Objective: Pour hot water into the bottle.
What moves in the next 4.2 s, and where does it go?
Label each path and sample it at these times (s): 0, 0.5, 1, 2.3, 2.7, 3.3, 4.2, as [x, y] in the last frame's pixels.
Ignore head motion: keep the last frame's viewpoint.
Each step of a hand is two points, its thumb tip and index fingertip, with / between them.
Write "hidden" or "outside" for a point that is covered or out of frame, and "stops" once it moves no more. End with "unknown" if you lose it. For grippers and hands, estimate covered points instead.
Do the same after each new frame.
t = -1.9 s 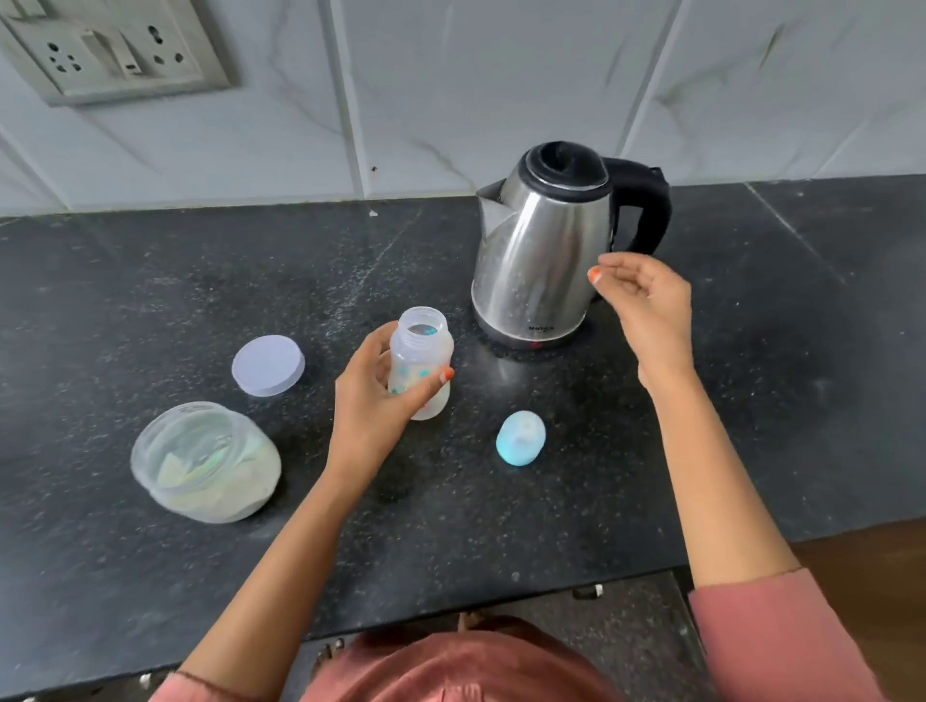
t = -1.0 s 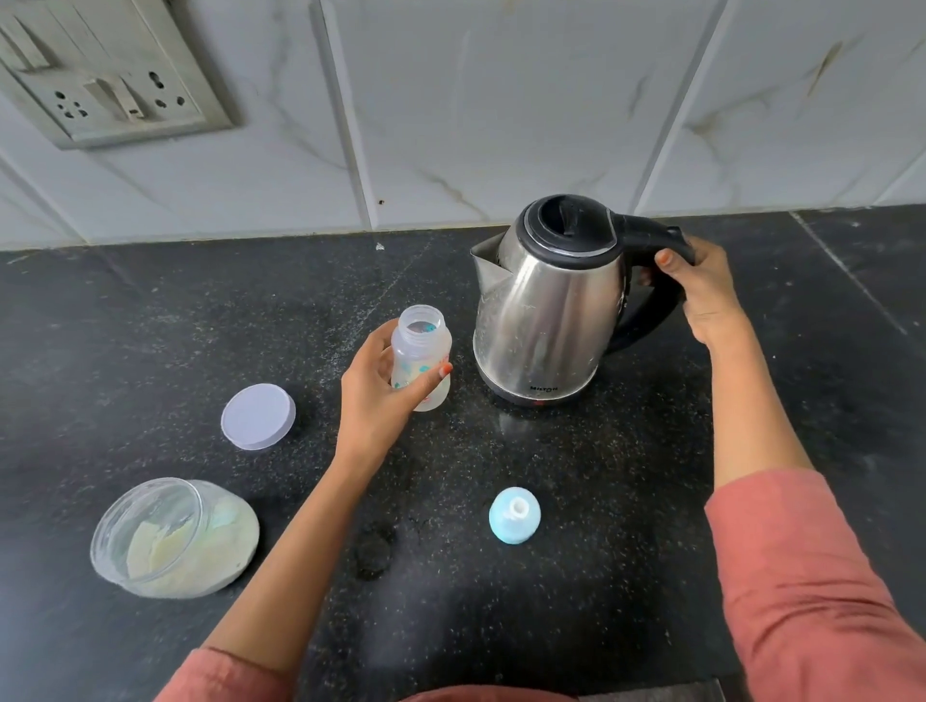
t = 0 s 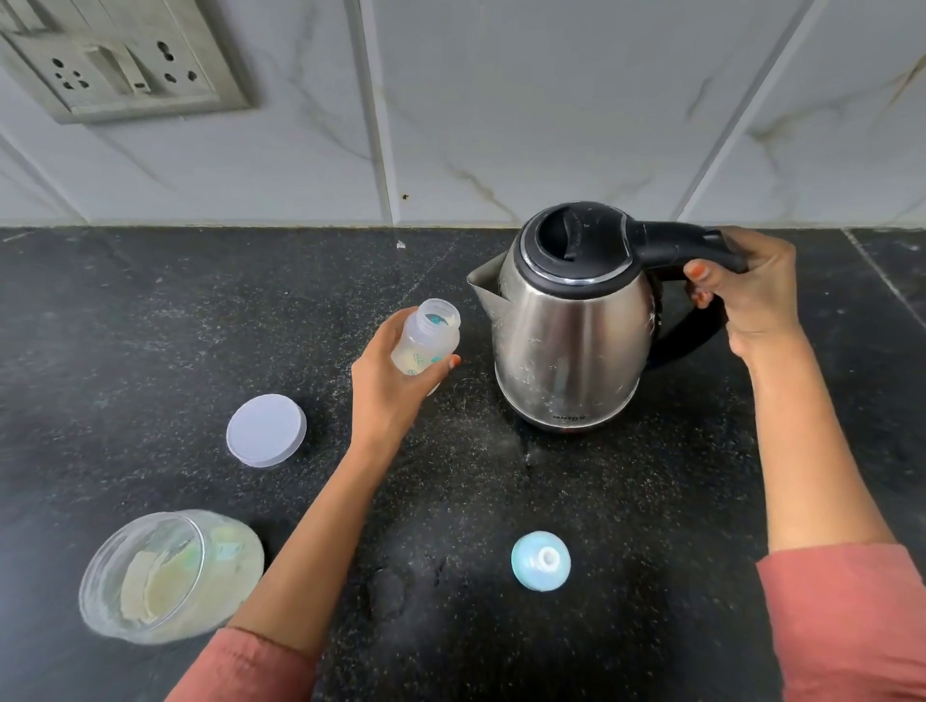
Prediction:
steel electric kettle with black handle: [576, 321] [531, 311] [491, 311] [471, 314] stops
translucent baby bottle with teal print: [425, 343] [395, 341] [377, 341] [365, 346] [363, 348] stops
left hand: [457, 359]/[423, 312] [423, 357]/[384, 313] [401, 358]/[363, 309] [388, 364]/[351, 317] [385, 366]/[347, 319] stops
right hand: [703, 238]/[688, 227] [621, 215]/[617, 189] [560, 211]/[560, 179] [524, 213]/[522, 176] [520, 214]/[518, 176] [523, 212]/[520, 178] [521, 217]/[517, 184]

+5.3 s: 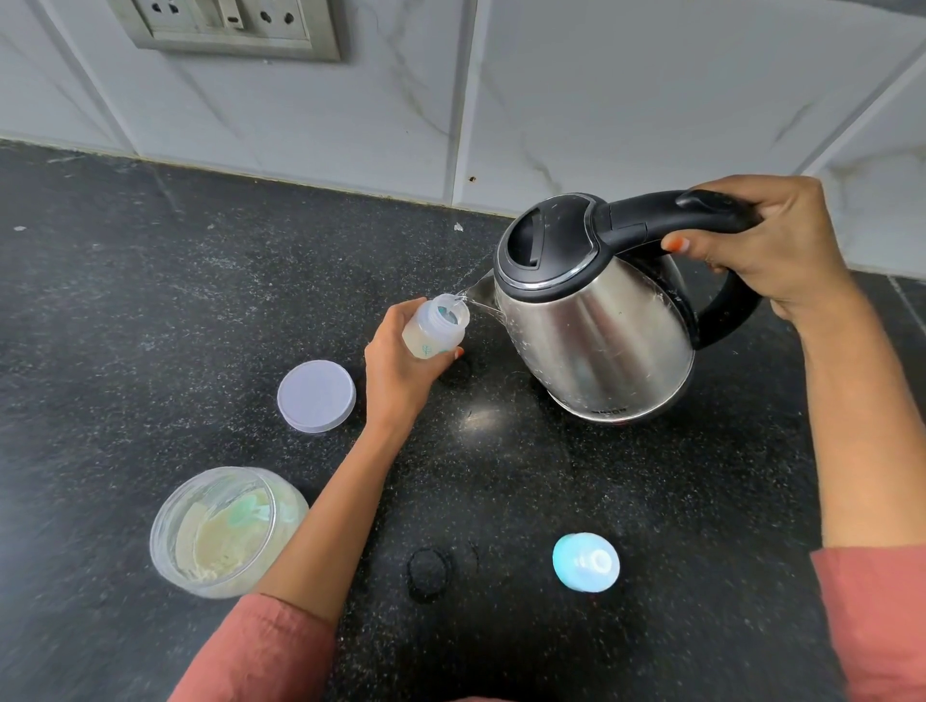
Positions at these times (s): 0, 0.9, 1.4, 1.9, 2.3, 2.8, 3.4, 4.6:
steel electric kettle with black handle: [590, 313] [586, 314] [586, 313] [585, 313] [584, 314] [592, 316] [633, 320] [675, 345]
translucent baby bottle with teal print: [434, 329] [431, 327] [431, 327] [430, 327] [429, 326] [437, 323] [466, 326] [509, 425]
left hand: [461, 349]/[425, 302] [459, 345]/[422, 301] [457, 346]/[420, 302] [458, 344]/[419, 301] [456, 344]/[418, 301] [465, 342]/[425, 299] [497, 346]/[459, 300] [535, 448]/[503, 392]
right hand: [679, 223]/[671, 183] [668, 225]/[662, 188] [670, 228]/[660, 192] [672, 226]/[659, 186] [669, 228]/[657, 188] [684, 231]/[673, 190] [767, 256]/[755, 214] [807, 316]/[805, 295]

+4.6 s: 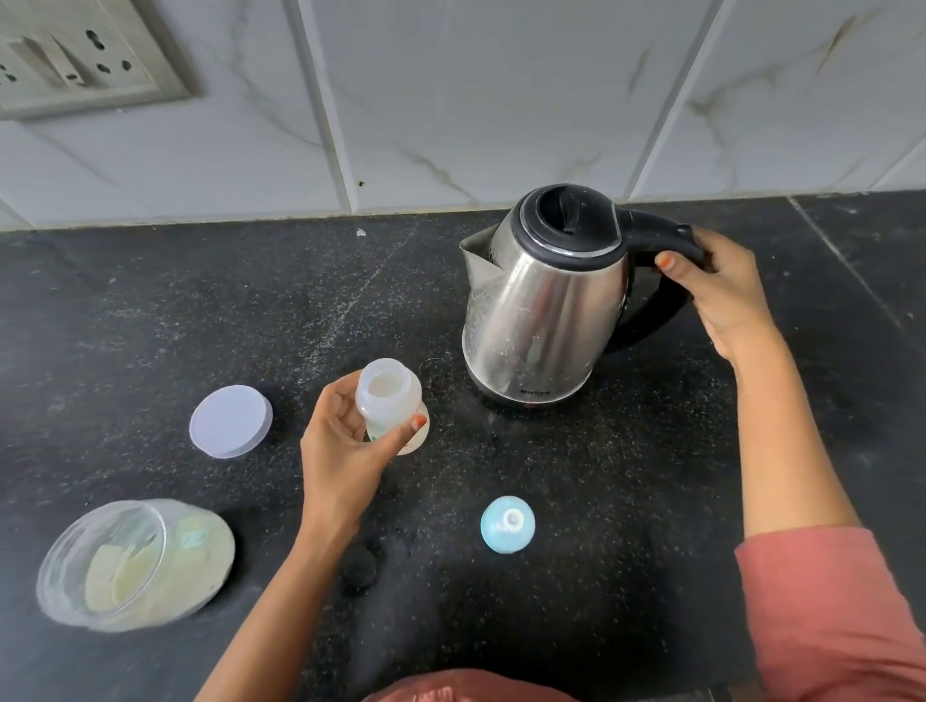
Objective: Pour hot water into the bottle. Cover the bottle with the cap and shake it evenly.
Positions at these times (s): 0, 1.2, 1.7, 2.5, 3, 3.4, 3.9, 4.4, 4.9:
translucent baby bottle with teal print: [392, 407] [377, 585] [370, 592] [365, 601] stops
blue bottle cap with clear dome: [508, 524] [507, 521] [396, 565] [370, 577] [377, 567] [379, 565] stops
left hand: [424, 424]/[379, 377] [413, 611]/[371, 548] [411, 617]/[372, 550] [402, 606]/[367, 557] [399, 620]/[369, 555] stops
right hand: [646, 246]/[647, 227] [488, 551]/[497, 484] [369, 606]/[383, 520] [323, 617]/[372, 519] [346, 625]/[373, 516] [332, 632]/[377, 521] [335, 619]/[373, 525] [336, 613]/[372, 529] [342, 611]/[371, 531]

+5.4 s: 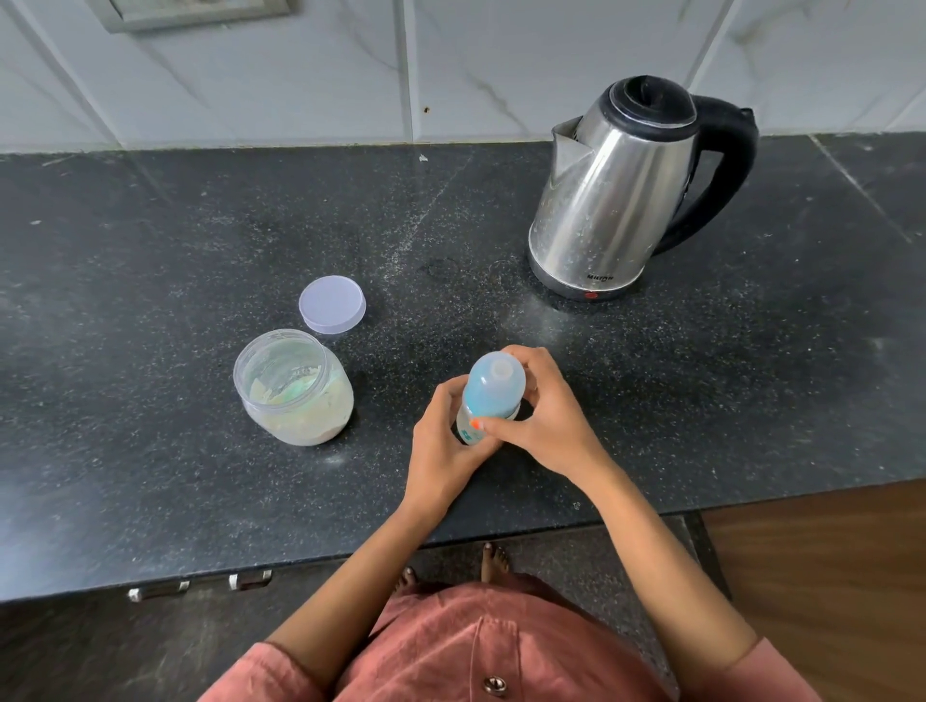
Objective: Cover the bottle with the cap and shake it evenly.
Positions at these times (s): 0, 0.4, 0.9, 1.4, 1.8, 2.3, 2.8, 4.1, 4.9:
translucent baby bottle with teal print: [480, 420] [480, 420] [482, 419] [481, 419] [480, 421] [480, 418] [481, 420] [558, 353] [518, 361]
blue bottle cap with clear dome: [493, 386] [493, 387] [495, 387] [494, 387] [492, 388] [494, 389] [494, 388] [612, 309] [554, 281]
left hand: [510, 428]/[483, 382] [510, 426]/[482, 380] [511, 427]/[484, 379] [512, 427]/[490, 372] [505, 427]/[490, 378] [508, 431]/[490, 378] [504, 425]/[484, 374] [438, 351]/[424, 317] [437, 350]/[422, 335]
right hand: [474, 425]/[491, 361] [481, 426]/[476, 355] [465, 424]/[488, 363] [475, 429]/[476, 364] [462, 415]/[486, 362] [477, 431]/[467, 359] [464, 419]/[478, 358] [587, 315]/[568, 314] [517, 325]/[513, 317]

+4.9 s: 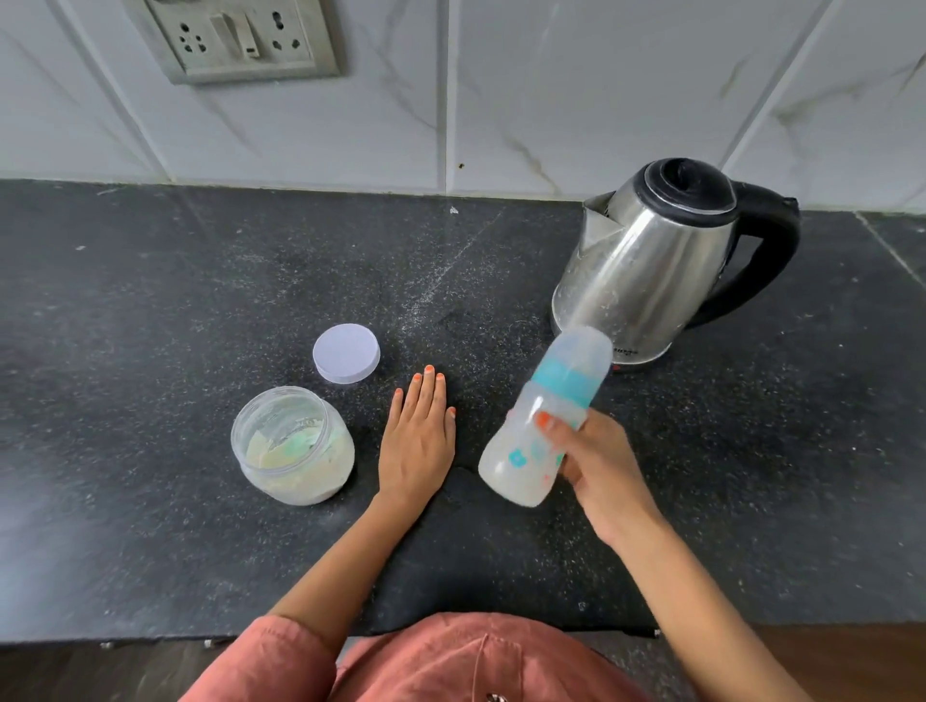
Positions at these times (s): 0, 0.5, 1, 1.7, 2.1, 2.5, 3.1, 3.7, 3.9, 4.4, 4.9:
translucent baby bottle with teal print: [528, 446] [558, 386] [517, 448] [537, 412] [524, 436] [522, 443] [573, 381] [509, 464] [583, 381] [537, 431] [531, 459]
blue bottle cap with clear dome: [573, 365] [624, 329] [552, 361] [593, 341] [565, 350] [562, 357] [650, 349] [539, 372] [664, 350] [589, 351] [566, 372]
left hand: [447, 411]/[434, 390] [448, 408]/[435, 382] [446, 408]/[433, 385] [446, 407]/[432, 384] [446, 408]/[432, 384] [447, 407]/[432, 383] [447, 408]/[433, 383] [447, 408]/[432, 383] [447, 406]/[433, 380] [446, 403]/[435, 371] [448, 405]/[434, 381]
right hand: [529, 410]/[527, 395] [577, 351]/[553, 345] [507, 434]/[508, 399] [538, 374]/[538, 362] [515, 411]/[515, 383] [508, 415]/[509, 392] [588, 348]/[576, 339] [498, 445]/[494, 414] [602, 351]/[590, 341] [532, 395]/[536, 379] [523, 426]/[521, 409]

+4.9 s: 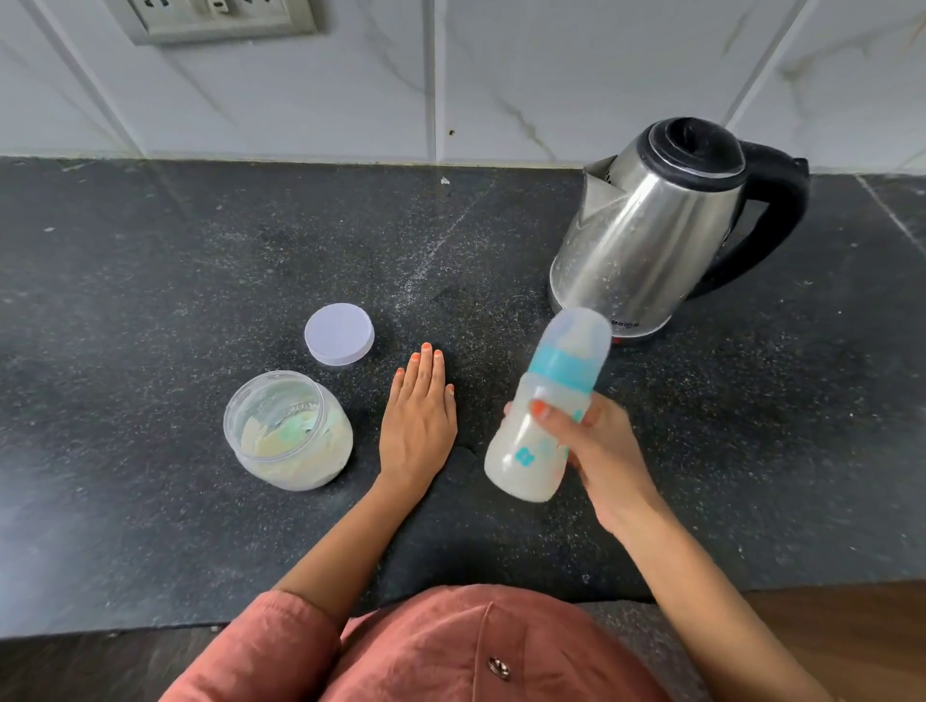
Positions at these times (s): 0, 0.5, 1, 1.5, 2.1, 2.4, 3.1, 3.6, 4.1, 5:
translucent baby bottle with teal print: [535, 439] [560, 382] [573, 365] [526, 426] [554, 379] [512, 435] [536, 405] [524, 439] [549, 381] [567, 372]
blue bottle cap with clear dome: [570, 349] [625, 314] [654, 324] [565, 342] [622, 311] [548, 348] [593, 335] [554, 351] [609, 311] [636, 312]
right hand: [527, 405]/[523, 387] [564, 345]/[566, 329] [588, 332]/[583, 322] [517, 395]/[518, 376] [559, 344]/[563, 331] [504, 405]/[504, 384] [539, 373]/[537, 355] [517, 413]/[515, 387] [557, 352]/[556, 333] [564, 347]/[576, 324]

